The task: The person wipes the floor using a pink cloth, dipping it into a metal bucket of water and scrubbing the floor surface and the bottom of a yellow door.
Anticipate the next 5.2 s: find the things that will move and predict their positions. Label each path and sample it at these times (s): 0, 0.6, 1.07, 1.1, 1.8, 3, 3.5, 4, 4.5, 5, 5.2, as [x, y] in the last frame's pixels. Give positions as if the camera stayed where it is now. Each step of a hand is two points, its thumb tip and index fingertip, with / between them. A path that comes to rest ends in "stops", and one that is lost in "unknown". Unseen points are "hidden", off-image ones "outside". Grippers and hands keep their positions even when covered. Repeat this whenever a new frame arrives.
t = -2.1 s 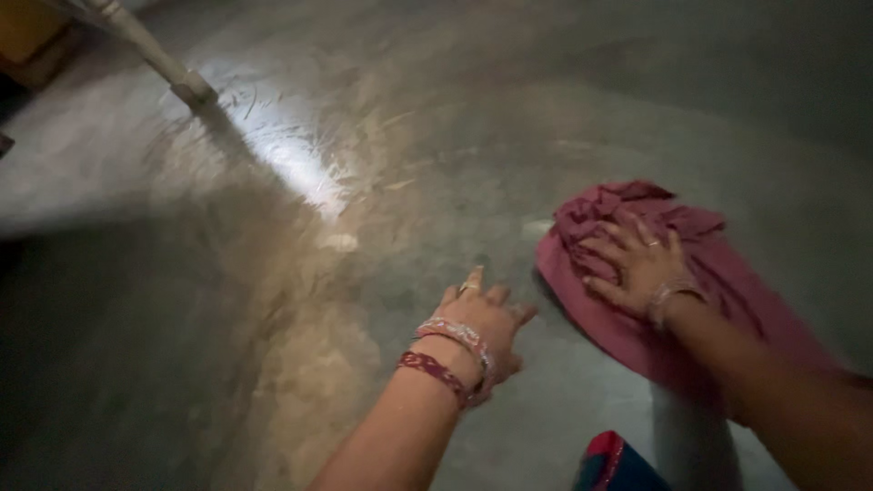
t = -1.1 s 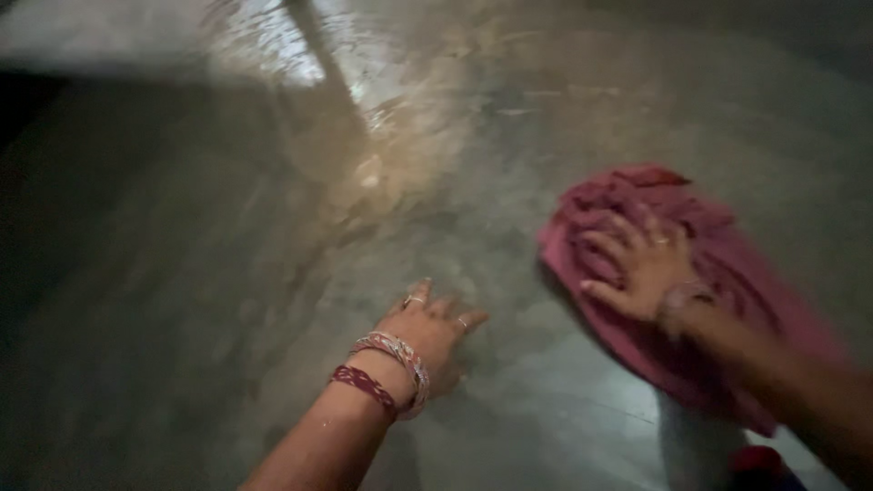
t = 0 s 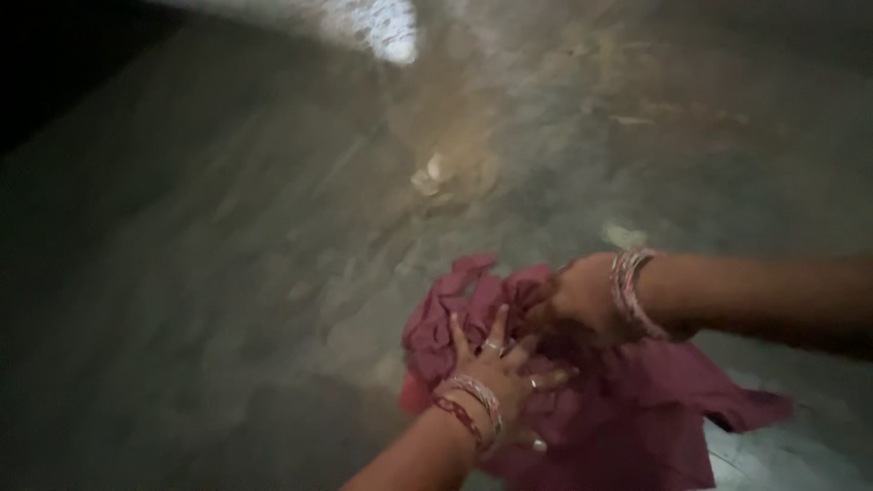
pink cloth: [566, 382] [435, 288] [419, 344] [421, 354] [382, 441] [549, 279] [552, 376] [505, 347] [632, 282] [767, 349] [705, 386]
left hand: [543, 460]/[568, 373] [441, 305]/[424, 257] [453, 391]/[413, 337] [458, 392]/[417, 339] [332, 377]/[342, 356] [422, 471]/[417, 382] outside/[456, 420] [454, 481]/[464, 388] [499, 450]/[518, 364] [510, 458]/[534, 383] [515, 463]/[548, 388]
right hand: [566, 345]/[531, 340] [470, 313]/[444, 301] [481, 376]/[435, 337] [481, 383]/[432, 339] outside/[342, 475] [548, 283]/[535, 234] [544, 466]/[520, 350] [487, 434]/[460, 367] [598, 321]/[609, 264] [695, 372]/[730, 327] [631, 421]/[655, 357]

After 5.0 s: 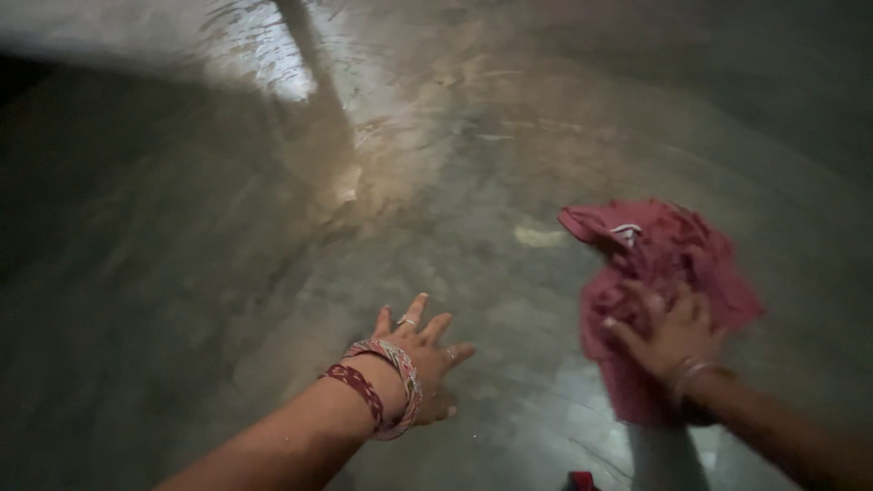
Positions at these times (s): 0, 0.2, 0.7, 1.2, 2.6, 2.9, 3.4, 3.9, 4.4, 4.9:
pink cloth: [662, 300] [616, 336] [500, 371] [516, 360] [483, 406] [536, 389] [507, 371] [497, 300] [329, 328] [434, 373]
left hand: [450, 413]/[469, 347] [456, 418]/[481, 350] [472, 425]/[504, 337] [535, 440]/[556, 365] [465, 461]/[507, 420] [521, 346]/[528, 320] [492, 414]/[539, 350] [553, 340]/[546, 288] [351, 362]/[363, 311] [451, 326]/[431, 337]
right hand: [609, 328]/[633, 286] [560, 377]/[575, 318] [515, 358]/[488, 315] [535, 320]/[523, 286] [531, 305]/[520, 271] [554, 298]/[546, 266] [548, 309]/[537, 283] [546, 297]/[537, 272] [530, 313]/[523, 278] [520, 316]/[510, 282]

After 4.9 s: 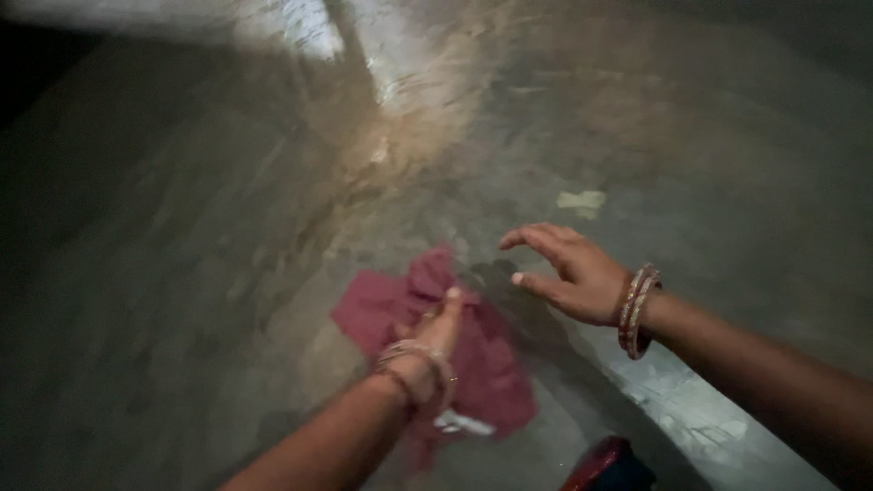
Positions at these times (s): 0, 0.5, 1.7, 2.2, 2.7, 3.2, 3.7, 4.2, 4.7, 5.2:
pink cloth: [439, 341] [575, 317] [806, 255] outside [755, 329] [566, 266] [789, 243] outside [787, 352] [639, 312]
left hand: [452, 294]/[435, 307] [524, 238]/[537, 265] [649, 323]/[662, 251] [664, 335]/[692, 277] [652, 348]/[691, 289] [708, 343]/[700, 294] [702, 326]/[706, 271] [698, 327]/[729, 269] [680, 332]/[721, 275] [663, 329]/[706, 280]
right hand: [518, 277]/[507, 245] [597, 327]/[534, 255] [740, 246]/[769, 206] [811, 323]/[863, 288] [670, 359]/[666, 284] [515, 316]/[502, 268] [713, 222]/[746, 187] outside [698, 346]/[728, 287] [563, 341]/[540, 304]

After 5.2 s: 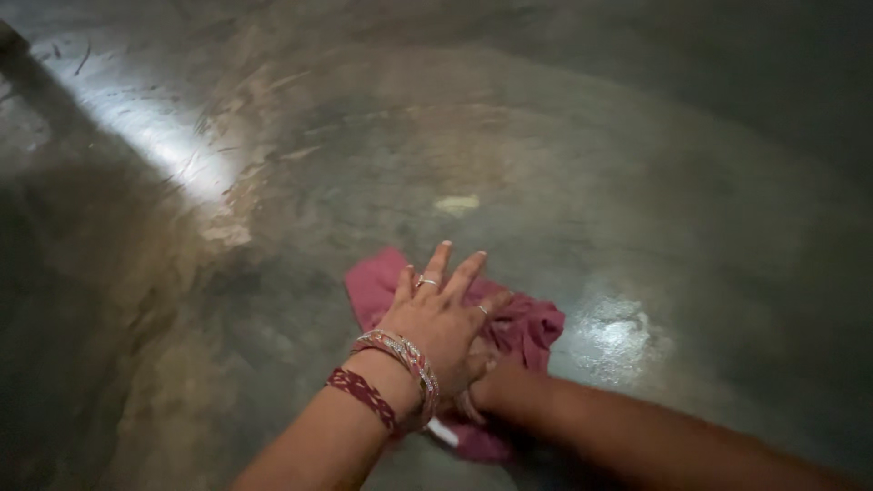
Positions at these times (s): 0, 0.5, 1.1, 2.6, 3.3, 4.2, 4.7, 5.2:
pink cloth: [471, 334] [509, 220] [725, 288] [455, 363] outside outside outside outside
left hand: [478, 356]/[504, 294] [463, 360]/[478, 285] [437, 346]/[464, 286] [333, 448]/[363, 375] outside outside unknown
right hand: [405, 394]/[381, 357] [454, 226]/[457, 185] [679, 285]/[692, 240] [439, 437]/[388, 370] outside outside unknown

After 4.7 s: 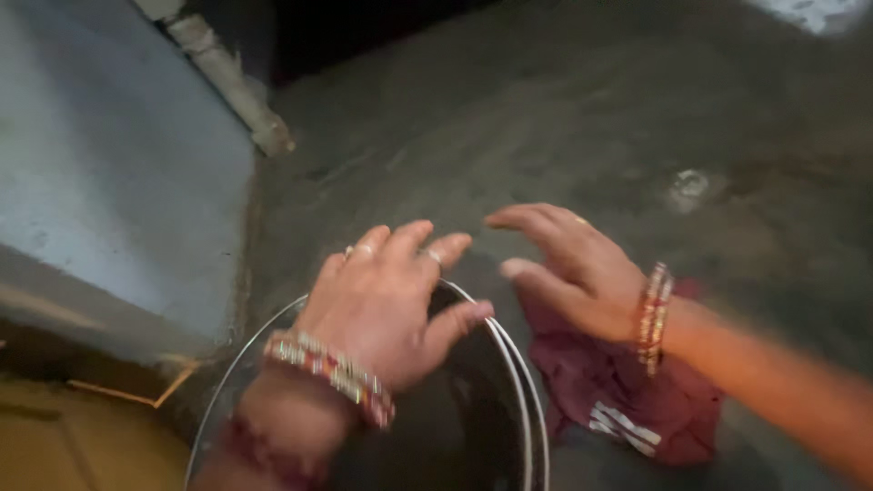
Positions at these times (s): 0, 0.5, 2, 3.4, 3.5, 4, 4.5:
metal bucket: [382, 423] [419, 409] [552, 399] [215, 488] outside outside outside
left hand: [477, 308]/[455, 232] [358, 416]/[344, 315] [498, 328]/[509, 187] [168, 395]/[197, 323] [154, 392]/[202, 336] [124, 402]/[148, 362] outside/[91, 382]
right hand: [522, 274]/[506, 226] [399, 303]/[325, 256] [538, 252]/[510, 210] [270, 307]/[270, 300] [264, 300]/[264, 291] [282, 268]/[301, 251] [289, 426]/[300, 371]

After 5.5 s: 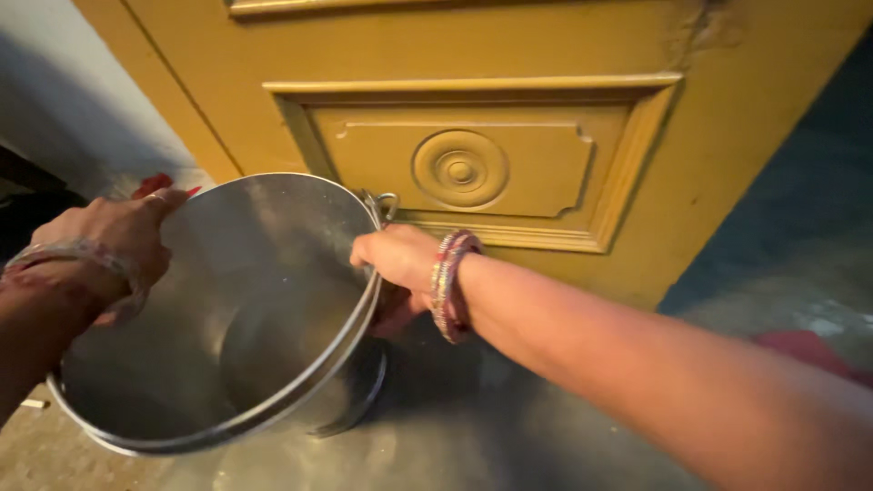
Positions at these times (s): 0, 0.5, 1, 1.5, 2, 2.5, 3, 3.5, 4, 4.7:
pink cloth: [805, 351] [805, 351] [805, 351] [805, 351] [805, 351] outside [828, 416] [606, 371] [539, 382] [534, 391]
metal bucket: [225, 311] [184, 327] [375, 315] stops
yellow door: [457, 130] [457, 130] [457, 130] [451, 112] [478, 120] [510, 134] [532, 165] stops
left hand: [143, 252]/[177, 195] [216, 258]/[230, 206] [434, 270]/[430, 215] [572, 240]/[585, 188] [567, 227]/[599, 173] [579, 260]/[617, 192] [544, 293]/[583, 250] [506, 325]/[535, 285] [491, 365]/[475, 324] [513, 394]/[496, 342]
right hand: [354, 254]/[354, 269] [286, 238]/[301, 239] [570, 289]/[556, 260] [610, 249]/[589, 225] [838, 409]/[827, 333] outside/[871, 429] [726, 392]/[754, 342] [533, 363]/[554, 314] [475, 386]/[460, 346] [474, 407]/[464, 350]

